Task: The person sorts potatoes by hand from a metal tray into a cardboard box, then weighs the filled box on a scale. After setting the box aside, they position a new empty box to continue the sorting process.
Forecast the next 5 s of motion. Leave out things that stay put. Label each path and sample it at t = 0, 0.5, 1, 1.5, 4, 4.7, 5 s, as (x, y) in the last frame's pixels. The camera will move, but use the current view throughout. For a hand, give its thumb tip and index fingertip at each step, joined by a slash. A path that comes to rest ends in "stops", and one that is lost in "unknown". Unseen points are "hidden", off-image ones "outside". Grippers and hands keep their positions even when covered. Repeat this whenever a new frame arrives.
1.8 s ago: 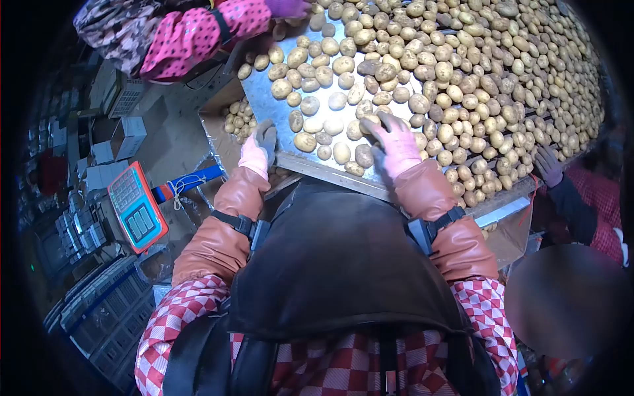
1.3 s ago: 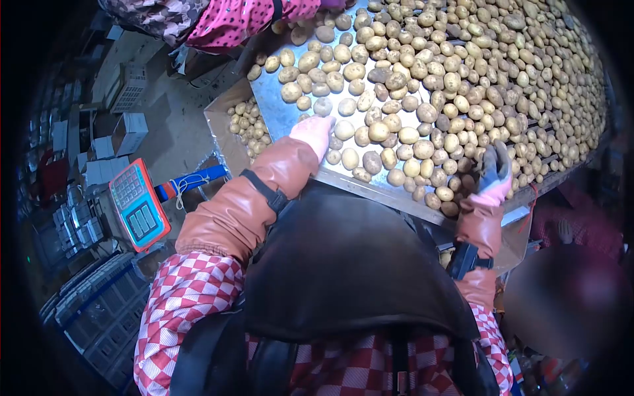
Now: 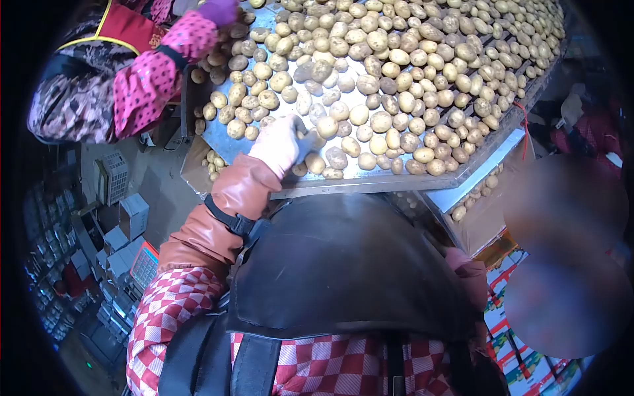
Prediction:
round yellow potato: (327, 127) (382, 158) (468, 215) (542, 245) hidden hidden hidden
left hand: (315, 135)/(305, 128) (380, 164)/(381, 140) (371, 147)/(373, 145) (388, 162)/(378, 163) (216, 174)/(214, 169) (363, 114)/(357, 104) (346, 126)/(352, 121)
right hand: (448, 255)/(441, 248) (407, 162)/(389, 152) (492, 216)/(480, 203) (536, 244)/(542, 243) (441, 112)/(429, 113) (426, 134)/(427, 123) (404, 128)/(409, 112)

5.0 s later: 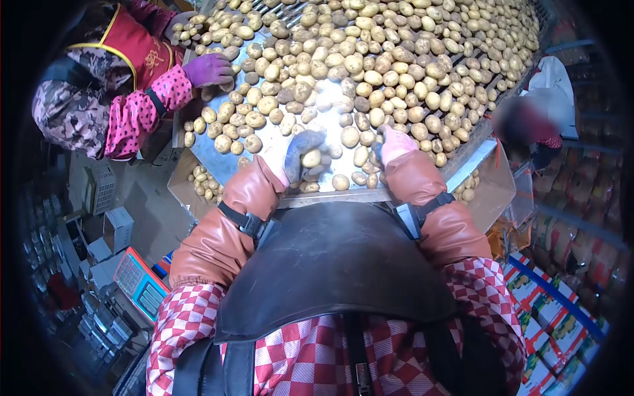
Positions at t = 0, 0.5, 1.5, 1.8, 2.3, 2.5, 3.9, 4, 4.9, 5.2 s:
handful of yellow potatoes: (311, 158) (253, 182) hidden hidden hidden hidden hidden hidden hidden hidden
handful of small potatoes: hidden hidden hidden (345, 97) (338, 113) (324, 113) (307, 102) (305, 106) hidden hidden
left hand: (324, 139)/(331, 136) (262, 159)/(270, 148) (374, 96)/(374, 93) (348, 83)/(356, 90) (354, 100)/(364, 101) (337, 96)/(347, 95) (287, 79)/(323, 76) (286, 83)/(320, 85) (328, 82)/(322, 65) (311, 64)/(310, 50)
right hand: (379, 144)/(384, 129) (350, 139)/(351, 140) (449, 121)/(435, 115) (415, 80)/(418, 73) (363, 93)/(365, 80) (392, 46)/(403, 33) (334, 95)/(340, 85) (318, 102)/(317, 83) (352, 76)/(348, 62) (356, 71)/(350, 57)

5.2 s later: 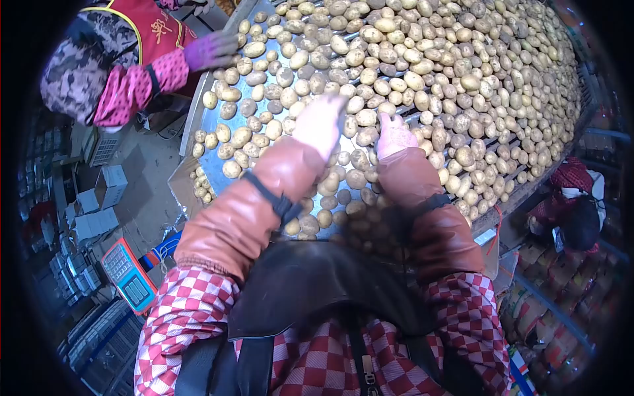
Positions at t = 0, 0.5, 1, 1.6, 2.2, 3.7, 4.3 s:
handful of small potatoes: hidden (423, 137) hidden hidden (379, 158) hidden hidden
left hand: (345, 119)/(348, 101) (346, 102)/(363, 90) (339, 112)/(355, 90) (346, 112)/(354, 91) (320, 128)/(335, 96) (398, 139)/(399, 134) (406, 130)/(396, 117)
right hand: (387, 135)/(387, 116) (440, 122)/(427, 115) (395, 103)/(391, 94) (417, 110)/(420, 113) (390, 137)/(370, 131) (420, 230)/(416, 215) (400, 168)/(400, 154)

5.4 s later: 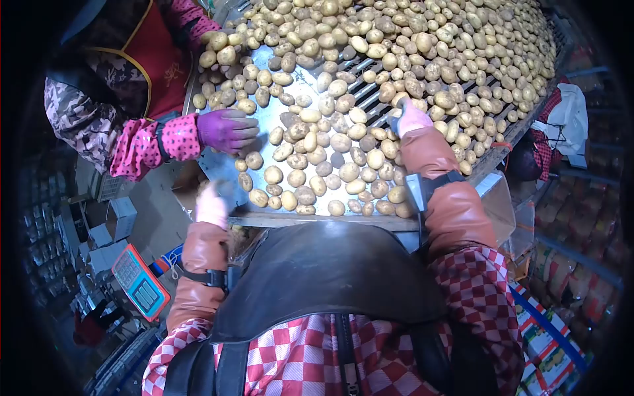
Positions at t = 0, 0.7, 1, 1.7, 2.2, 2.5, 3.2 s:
handful of yellow potatoes: hidden (357, 106) (351, 179) (245, 200) hidden hidden hidden
round yellow potato: hidden hidden hidden (419, 164) (431, 174) (441, 211) hidden
left hand: (230, 187)/(226, 180) (364, 115)/(369, 101) (372, 163)/(371, 174) (235, 180)/(250, 169) (358, 187)/(364, 177) (380, 175)/(379, 170) (217, 190)/(210, 179)
right hand: (395, 119)/(406, 105) (428, 166)/(430, 162) (406, 154)/(413, 141) (392, 182)/(389, 172) (442, 177)/(439, 158) (452, 196)/(441, 192) (401, 201)/(396, 189)

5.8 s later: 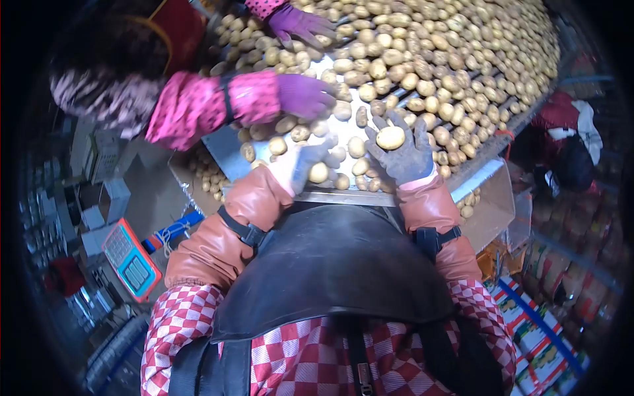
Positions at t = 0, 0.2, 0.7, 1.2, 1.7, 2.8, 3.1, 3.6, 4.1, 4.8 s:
oval yellow potato: (390, 138) (314, 166) hidden hidden hidden hidden hidden hidden hidden hidden
round yellow potato: (318, 173) (313, 191) (201, 179) hidden hidden hidden hidden hidden hidden hidden
handful of small potatoes: hidden hidden hidden hidden hidden (344, 127) (344, 128) (343, 120) (349, 122) (374, 80)
left hand: (335, 142)/(344, 158) (328, 167)/(336, 153) (229, 173)/(231, 166) (307, 149)/(308, 138) (341, 152)/(344, 145) (363, 120)/(366, 124) (361, 109)/(365, 124) (359, 97)/(364, 118) (367, 101)/(369, 122) (367, 60)/(391, 73)
right hand: (393, 130)/(382, 114) (328, 163)/(312, 155) (419, 142)/(416, 136) (399, 172)/(411, 153) (402, 161)/(407, 146) (391, 93)/(405, 77) (461, 99)/(451, 96) (474, 79)/(475, 70) (482, 57)/(484, 51) (422, 65)/(414, 63)

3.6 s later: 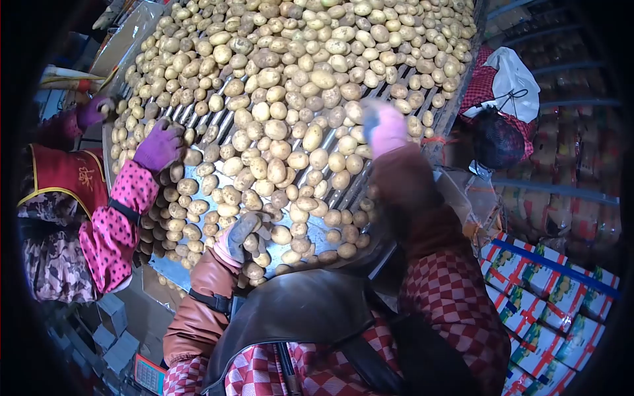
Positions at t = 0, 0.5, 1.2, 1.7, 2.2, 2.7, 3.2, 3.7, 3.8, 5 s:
handful of small potatoes: (252, 243) (258, 243) (258, 199) (251, 216) (251, 223) (240, 224) (235, 218) (235, 222) (235, 223) (275, 258)
small pale potato: hidden hidden hidden (371, 83) (339, 92) (349, 90) hidden hidden hidden hidden
large yellow potato: hidden hidden hidden hidden hidden hidden hidden (312, 37) (349, 35) (443, 236)
left hand: (254, 216)/(272, 221) (263, 218)/(278, 224) (240, 181)/(273, 177) (239, 188)/(264, 201) (236, 193)/(264, 203) (225, 195)/(256, 204) (217, 200)/(246, 187) (219, 205)/(246, 198) (219, 205)/(245, 198) (261, 237)/(290, 233)
right hand: (374, 113)/(374, 97) (379, 70)/(381, 58) (301, 147)/(293, 144) (375, 71)/(370, 69) (329, 99)/(334, 78) (346, 76)/(342, 78) (286, 75)/(284, 72) (321, 29)/(321, 23) (358, 39)/(358, 28) (457, 225)/(452, 214)

